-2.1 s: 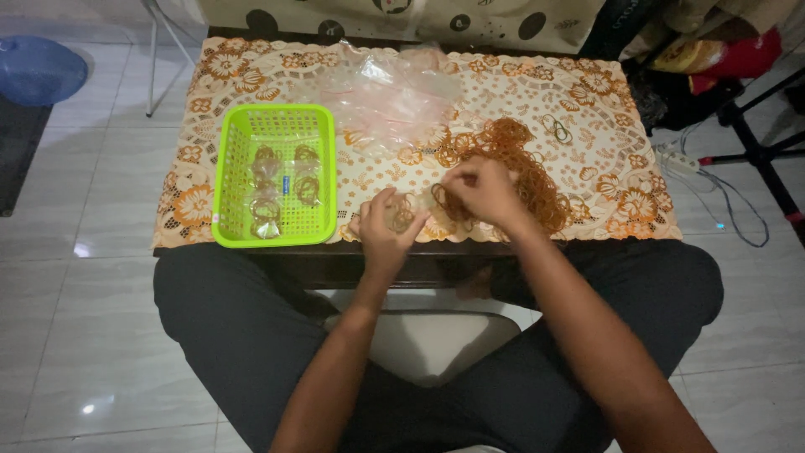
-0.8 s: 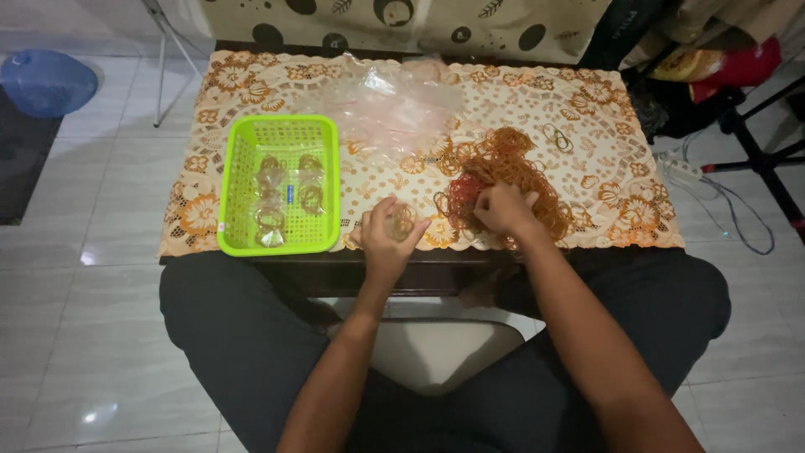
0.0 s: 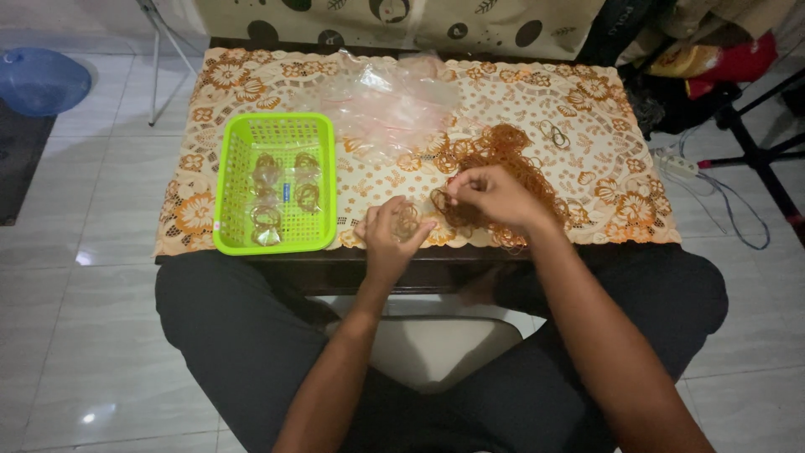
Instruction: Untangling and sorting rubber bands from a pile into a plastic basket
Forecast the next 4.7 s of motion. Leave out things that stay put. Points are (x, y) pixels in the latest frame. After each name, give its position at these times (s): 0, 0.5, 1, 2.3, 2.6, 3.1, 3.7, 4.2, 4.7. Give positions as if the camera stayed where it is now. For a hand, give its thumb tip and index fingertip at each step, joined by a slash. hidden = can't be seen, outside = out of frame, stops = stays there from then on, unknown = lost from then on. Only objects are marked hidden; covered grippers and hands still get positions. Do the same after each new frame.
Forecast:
brown rubber band: (444, 199) (435, 203) (420, 211) hidden hidden hidden hidden hidden hidden
left hand: (434, 228)/(403, 200) (441, 234)/(413, 202) (432, 227)/(416, 201) (434, 230)/(425, 211) (437, 230)/(420, 206) (431, 229)/(420, 206) (420, 222)/(396, 196) stops
right hand: (454, 194)/(447, 193) (441, 216)/(435, 215) (425, 208)/(423, 215) (417, 217)/(426, 241) (424, 203)/(435, 225) (407, 221)/(416, 246) (478, 177)/(479, 181) (463, 198)/(467, 196) (464, 189)/(468, 190)

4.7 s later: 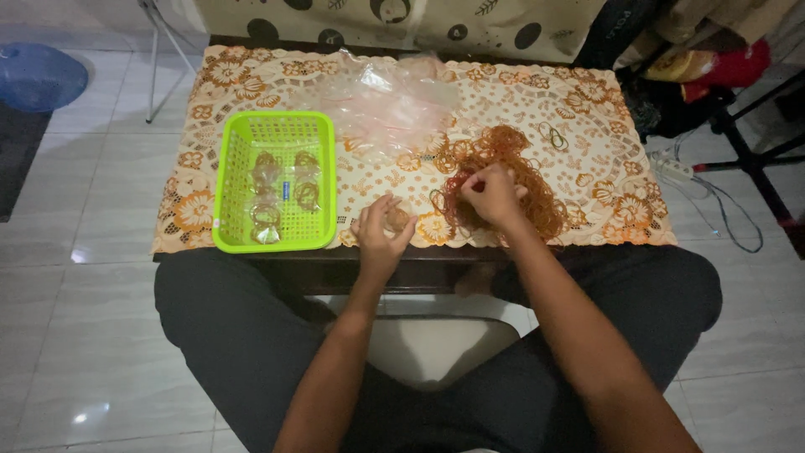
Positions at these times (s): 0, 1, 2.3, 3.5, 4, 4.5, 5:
small clear plastic bag of rubber bands: (396, 218) (409, 219) (415, 222) (415, 219) (418, 226) (421, 212) (427, 206)
brown rubber band: hidden (447, 199) (421, 212) hidden hidden hidden hidden
left hand: (416, 220)/(391, 196) (426, 225)/(409, 194) (428, 229)/(416, 195) (425, 228)/(410, 198) (428, 228)/(419, 199) (436, 230)/(411, 191) (433, 226)/(413, 193)
right hand: (463, 189)/(468, 190) (461, 201)/(458, 194) (425, 216)/(422, 211) (427, 197)/(427, 208) (417, 244)/(414, 237) (448, 206)/(435, 206) (447, 205)/(443, 195)

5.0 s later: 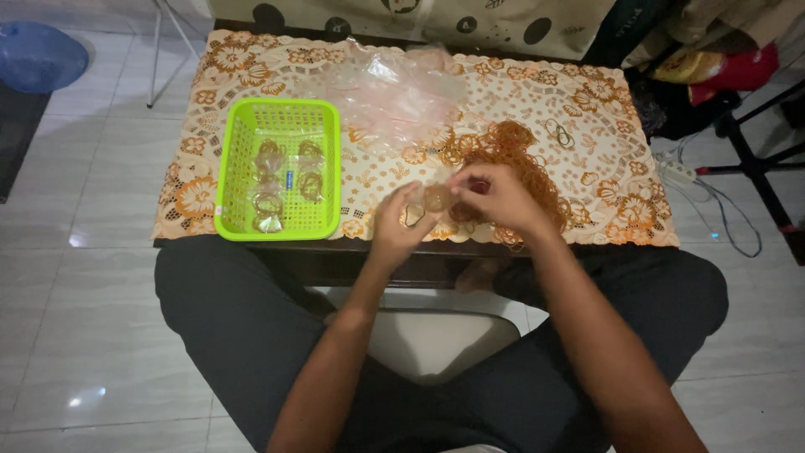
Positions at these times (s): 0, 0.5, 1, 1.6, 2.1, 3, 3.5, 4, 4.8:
small clear plastic bag of rubber bands: (433, 199) (423, 207) (402, 210) (401, 213) (410, 211) (415, 208) stops
brown rubber band: hidden hidden hidden hidden (463, 183) (442, 195) (442, 193) (427, 206) hidden
left hand: (438, 219)/(418, 186) (426, 216)/(414, 192) (418, 214)/(400, 193) (417, 216)/(398, 191) (429, 219)/(411, 189) (428, 216)/(410, 186) (428, 217)/(410, 187) (427, 220)/(417, 192) (429, 218)/(412, 182)
right hand: (453, 198)/(449, 189) (444, 193)/(440, 185) (444, 217)/(447, 210) (461, 188)/(462, 187) (473, 175)/(471, 172) (450, 191)/(446, 188) (456, 191)/(447, 189) (436, 206)/(432, 202) (429, 204)/(425, 197)

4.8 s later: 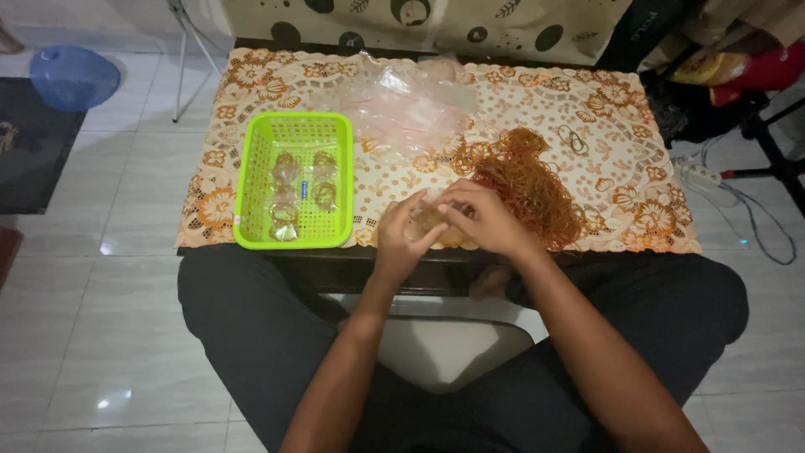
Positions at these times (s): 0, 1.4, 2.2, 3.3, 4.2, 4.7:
left hand: (440, 226)/(423, 191) (424, 206)/(428, 200) (422, 203)/(424, 198) (416, 201)/(419, 196) (425, 207)/(424, 200) (435, 212)/(434, 205)
right hand: (440, 212)/(436, 205) (448, 203)/(450, 221) (441, 208)/(430, 203) (441, 213)/(431, 191) (448, 210)/(444, 181) (437, 218)/(436, 212)

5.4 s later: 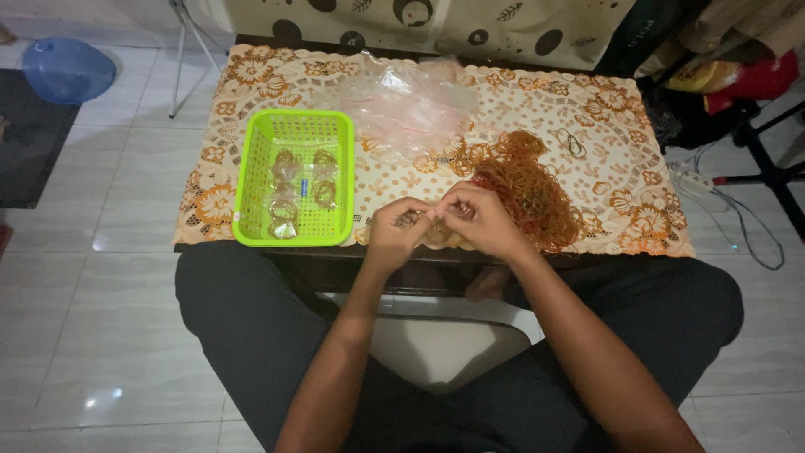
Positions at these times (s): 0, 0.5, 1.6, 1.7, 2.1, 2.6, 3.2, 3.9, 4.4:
left hand: (436, 215)/(438, 210) (427, 209)/(426, 204) (415, 202)/(414, 198) (415, 202)/(414, 197) (414, 200)/(413, 194) (422, 209)/(422, 202) (433, 218)/(433, 214) (435, 211)/(435, 209) (427, 211)/(426, 208)
right hand: (439, 219)/(440, 214) (446, 215)/(444, 209) (454, 212)/(450, 205) (453, 212)/(448, 204) (454, 214)/(451, 204) (464, 214)/(461, 206) (459, 227)/(453, 211) (451, 216)/(446, 213) (455, 220)/(454, 214)

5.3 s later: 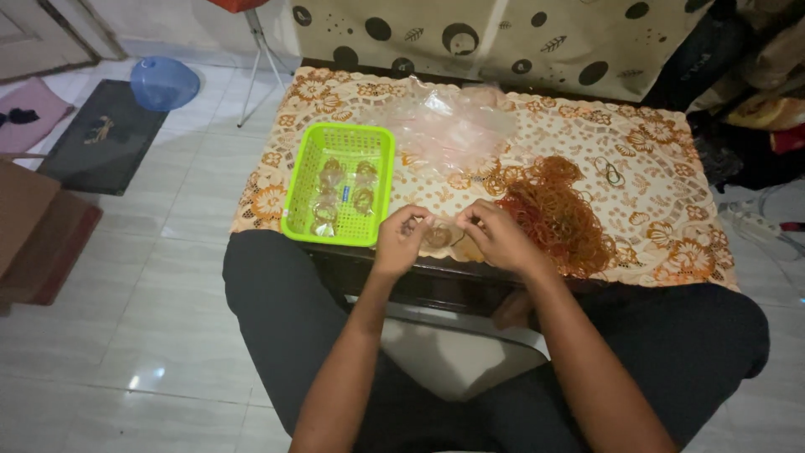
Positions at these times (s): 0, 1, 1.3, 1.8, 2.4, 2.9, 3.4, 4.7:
small clear plastic bag of rubber bands: (439, 234) (451, 236) (451, 236) (449, 233) (486, 226) (493, 220) (462, 238) (452, 235)
left hand: (432, 218)/(434, 216) (453, 234)/(456, 232) (448, 232)/(451, 229) (450, 234)/(454, 228) (458, 239)/(454, 238) (463, 243)/(460, 242) (463, 243)/(457, 238) (452, 232)/(446, 230)
right hand: (459, 228)/(462, 225) (466, 216)/(466, 217) (463, 219)/(464, 221) (453, 231)/(451, 214) (489, 208)/(486, 204) (495, 192)/(492, 225) (478, 195)/(451, 228) (459, 218)/(459, 213)

